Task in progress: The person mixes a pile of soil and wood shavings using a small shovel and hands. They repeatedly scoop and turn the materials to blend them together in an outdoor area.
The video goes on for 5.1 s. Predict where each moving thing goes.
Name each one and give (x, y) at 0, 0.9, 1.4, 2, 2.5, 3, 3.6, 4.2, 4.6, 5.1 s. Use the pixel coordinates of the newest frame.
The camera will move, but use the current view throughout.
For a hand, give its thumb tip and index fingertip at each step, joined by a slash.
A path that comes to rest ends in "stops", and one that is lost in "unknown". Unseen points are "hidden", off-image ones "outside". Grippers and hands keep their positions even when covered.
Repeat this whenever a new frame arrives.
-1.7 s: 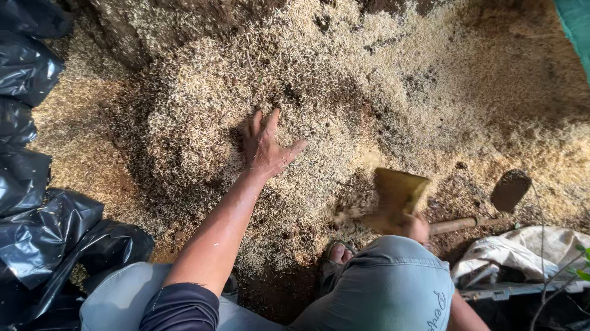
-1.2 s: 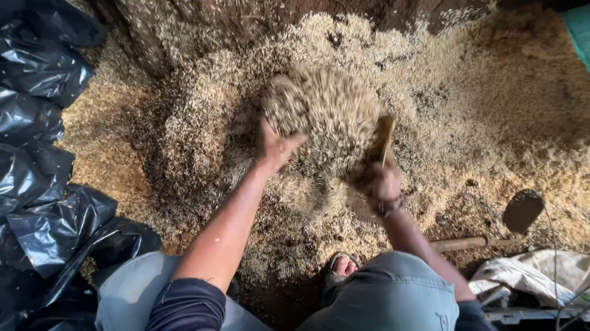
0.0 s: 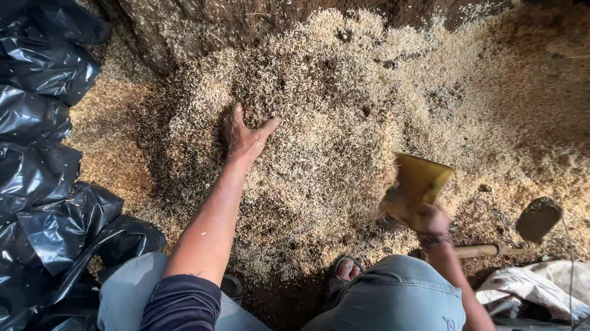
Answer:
yellowish plastic scoop: (418, 187) (373, 37) (413, 160) (392, 123) (369, 84) (293, 125) (435, 165) (347, 49) (303, 48) (326, 141)
left hand: (278, 122)/(236, 105) (250, 81)/(230, 66) (276, 120)/(241, 104) (340, 133)/(295, 117) (232, 93)/(203, 91) (235, 145)/(202, 129) (265, 120)/(225, 95) (278, 148)/(253, 124) (279, 147)/(255, 124) (281, 146)/(263, 123)
right hand: (416, 210)/(418, 200) (386, 39)/(420, 10) (431, 160)/(444, 136) (363, 182)/(361, 178) (369, 99)/(398, 59) (315, 143)/(298, 113) (440, 179)/(463, 153) (363, 64)/(350, 26) (325, 60)/(332, 30) (344, 149)/(316, 138)

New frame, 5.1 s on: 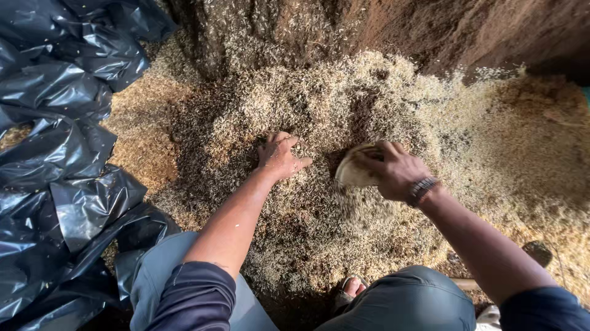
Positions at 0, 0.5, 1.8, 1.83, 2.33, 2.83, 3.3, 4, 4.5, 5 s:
yellowish plastic scoop: (360, 165) (431, 237) (425, 153) (444, 162) (419, 185) (479, 173) (415, 97) (459, 192) (385, 148) (338, 92)
left hand: (311, 164)/(295, 141) (317, 151)/(302, 130) (320, 166)/(302, 137) (320, 166)/(302, 137) (314, 168)/(300, 141) (317, 166)/(303, 143) (316, 165)/(302, 142) (329, 163)/(312, 128) (343, 156)/(322, 122) (266, 125)/(248, 114)
right hand: (376, 175)/(351, 161) (445, 252)/(442, 242) (444, 142)/(432, 146) (455, 161)/(454, 153) (439, 195)/(462, 170) (485, 177)/(512, 175) (417, 119)/(446, 89) (477, 209)/(501, 188) (391, 170)/(412, 136) (348, 115)/(364, 69)

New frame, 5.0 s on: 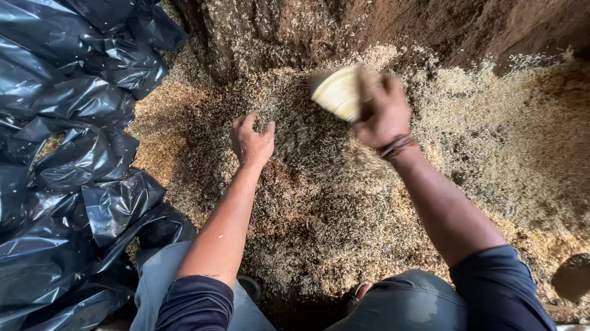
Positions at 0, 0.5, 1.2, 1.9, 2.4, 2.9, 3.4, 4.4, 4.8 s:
yellowish plastic scoop: (338, 93) (408, 160) (368, 180) (318, 154) (477, 189) (539, 208) outside (500, 155) (466, 249)
left hand: (271, 127)/(255, 116) (269, 132)/(247, 125) (274, 184)/(278, 145) (278, 143)/(246, 120) (320, 166)/(309, 137) (335, 168)/(312, 126) (340, 167)/(317, 126) (333, 169)/(313, 128) (335, 168)/(314, 127)
right hand: (350, 115)/(363, 69) (435, 180)/(453, 144) (381, 197)/(400, 162) (348, 173)/(351, 134) (484, 209)/(530, 189) (507, 219)/(565, 219) outside (514, 156)/(530, 150) (470, 267)/(483, 263)

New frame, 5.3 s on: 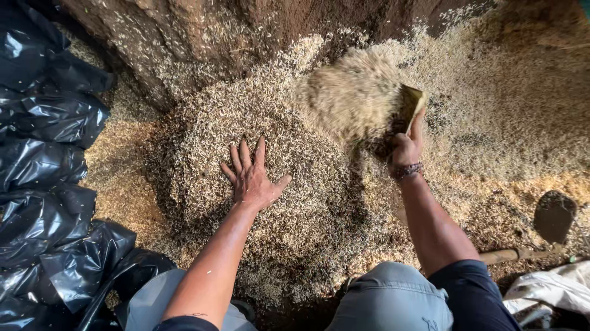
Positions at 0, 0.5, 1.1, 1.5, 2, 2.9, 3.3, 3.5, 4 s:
yellowish plastic scoop: (407, 110) (252, 117) (343, 156) (330, 165) (317, 173) (188, 257) stops
left hand: (290, 180)/(259, 140) (288, 182)/(258, 140) (288, 178)/(261, 142) (306, 187)/(285, 144) (298, 185)/(283, 144) (253, 132)/(238, 125) (187, 111)/(214, 112) (176, 117)/(229, 113) (164, 114)/(218, 110)
right hand: (398, 134)/(427, 104) (332, 76)/(348, 40) (370, 164)/(385, 120) (347, 177)/(362, 150) (347, 184)/(361, 153) (287, 106)/(281, 83) (240, 95)/(240, 54) (253, 159)/(240, 125) (230, 139)/(201, 87)

